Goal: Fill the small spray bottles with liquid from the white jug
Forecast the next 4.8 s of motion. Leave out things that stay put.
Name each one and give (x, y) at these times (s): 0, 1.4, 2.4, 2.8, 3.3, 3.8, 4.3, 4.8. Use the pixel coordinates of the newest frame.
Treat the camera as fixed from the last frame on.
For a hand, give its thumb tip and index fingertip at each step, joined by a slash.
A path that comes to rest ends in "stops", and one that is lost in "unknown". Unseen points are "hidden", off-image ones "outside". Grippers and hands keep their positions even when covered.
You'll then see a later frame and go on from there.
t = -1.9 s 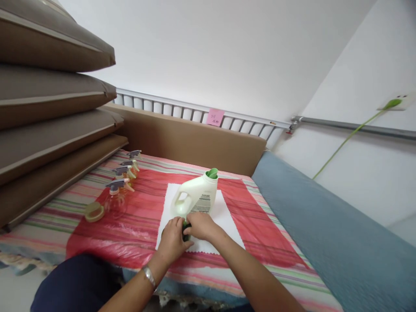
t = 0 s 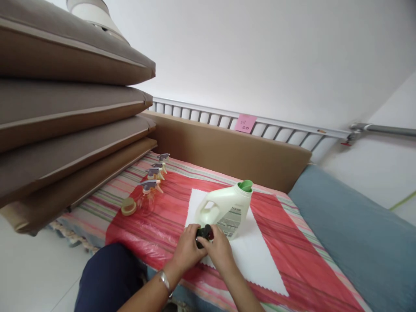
white jug with green spout: (228, 210) (228, 210) (228, 210) (228, 210) (228, 207) (231, 208) (246, 226) (259, 242)
round dark green bottle: (200, 240) (200, 238) (205, 241) (205, 241) (203, 237) (207, 236) (207, 243) (217, 227)
black pump head with white tube: (205, 232) (207, 229) (200, 211) (185, 205) (186, 234) (192, 229) (191, 232) (196, 215)
left hand: (204, 245)/(204, 229) (205, 243)/(203, 227) (203, 215)/(201, 198) (197, 206)/(193, 199) (198, 230)/(193, 218) (203, 227)/(201, 223) (202, 230)/(202, 227) (207, 214)/(207, 211)
right hand: (203, 239)/(204, 230) (204, 232)/(203, 222) (198, 216)/(196, 206) (197, 215)/(194, 201) (209, 204)/(211, 201) (216, 194)/(208, 197) (259, 217)/(245, 221) (276, 240)/(270, 255)

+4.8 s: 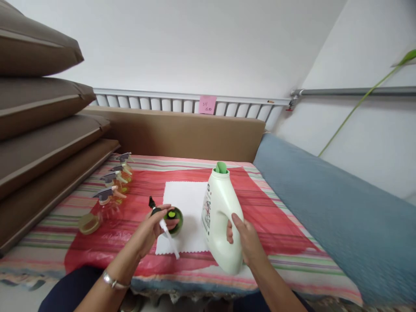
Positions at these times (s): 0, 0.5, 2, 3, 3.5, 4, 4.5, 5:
white jug with green spout: (222, 218) (239, 246) (237, 231) stops
black pump head with white tube: (157, 213) (161, 210) (167, 211) stops
left hand: (167, 209)/(171, 205) (170, 206)/(173, 203) (177, 209)/(181, 206) stops
right hand: (232, 213)/(229, 227) (236, 228)/(247, 237) (220, 217)/(226, 213) (220, 216)/(227, 210) stops

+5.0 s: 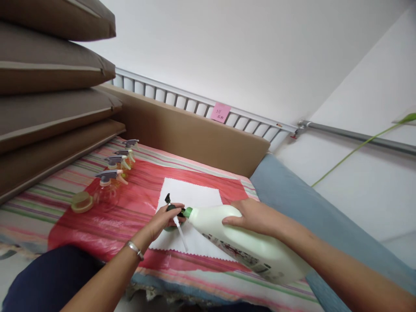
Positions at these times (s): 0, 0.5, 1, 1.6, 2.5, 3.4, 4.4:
white jug with green spout: (242, 240) (243, 240) (243, 240) (242, 240) (233, 242) (224, 204) (223, 206)
round dark green bottle: (172, 218) (172, 218) (172, 218) (172, 219) (171, 216) (181, 215) (181, 215)
black pump head with white tube: (170, 207) (170, 207) (170, 207) (171, 207) (162, 204) (162, 193) (178, 194)
left hand: (181, 208)/(184, 206) (181, 208)/(184, 205) (181, 208)/(184, 206) (181, 208)/(184, 206) (171, 203)/(176, 201) (170, 193)/(175, 191) (187, 199)/(184, 190)
right hand: (225, 220)/(231, 217) (225, 219)/(231, 216) (225, 219)/(231, 216) (225, 220)/(231, 216) (226, 222)/(230, 224) (230, 212)/(231, 216) (229, 215)/(230, 221)

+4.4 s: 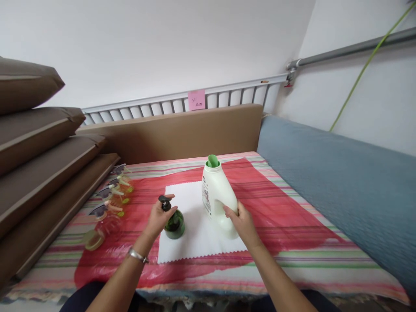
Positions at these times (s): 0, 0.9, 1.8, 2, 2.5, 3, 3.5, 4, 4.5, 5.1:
black pump head with white tube: (166, 205) (169, 209) (174, 210) stops
left hand: (176, 206)/(173, 197) (179, 223)/(174, 210) (180, 224)/(174, 209) (180, 224)/(173, 209) (179, 224)/(173, 209) stops
right hand: (225, 206)/(230, 212) (170, 218)/(166, 211) (171, 217)/(170, 206) (170, 218)/(171, 209) stops

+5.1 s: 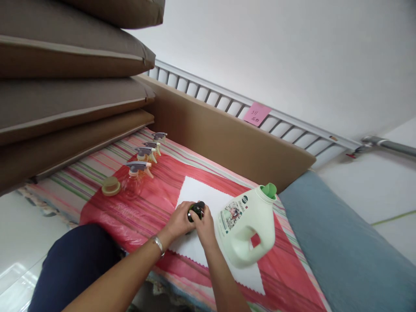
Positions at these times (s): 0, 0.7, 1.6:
round dark green bottle: (194, 215) (194, 215) (201, 222)
black pump head with white tube: (200, 207) (199, 206) (217, 208)
left hand: (197, 220)/(198, 205) (194, 219)/(197, 205) (184, 229)/(181, 209)
right hand: (193, 211)/(197, 204) (193, 210)/(197, 207) (216, 210)/(217, 213)

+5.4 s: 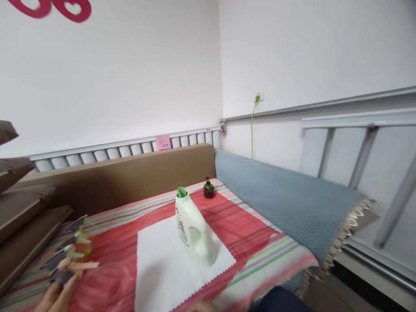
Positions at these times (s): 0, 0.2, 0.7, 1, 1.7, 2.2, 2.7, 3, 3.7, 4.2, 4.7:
clear pink bottle: hidden (149, 292) (158, 308) (151, 311) (158, 297) (179, 281) (160, 280) (159, 282) (153, 272) (157, 275) (152, 275)
grey and pink spray head: hidden (110, 272) (123, 274) (118, 278) (109, 274) (34, 308) (127, 300) (137, 295) (131, 283) (112, 281) (119, 275)

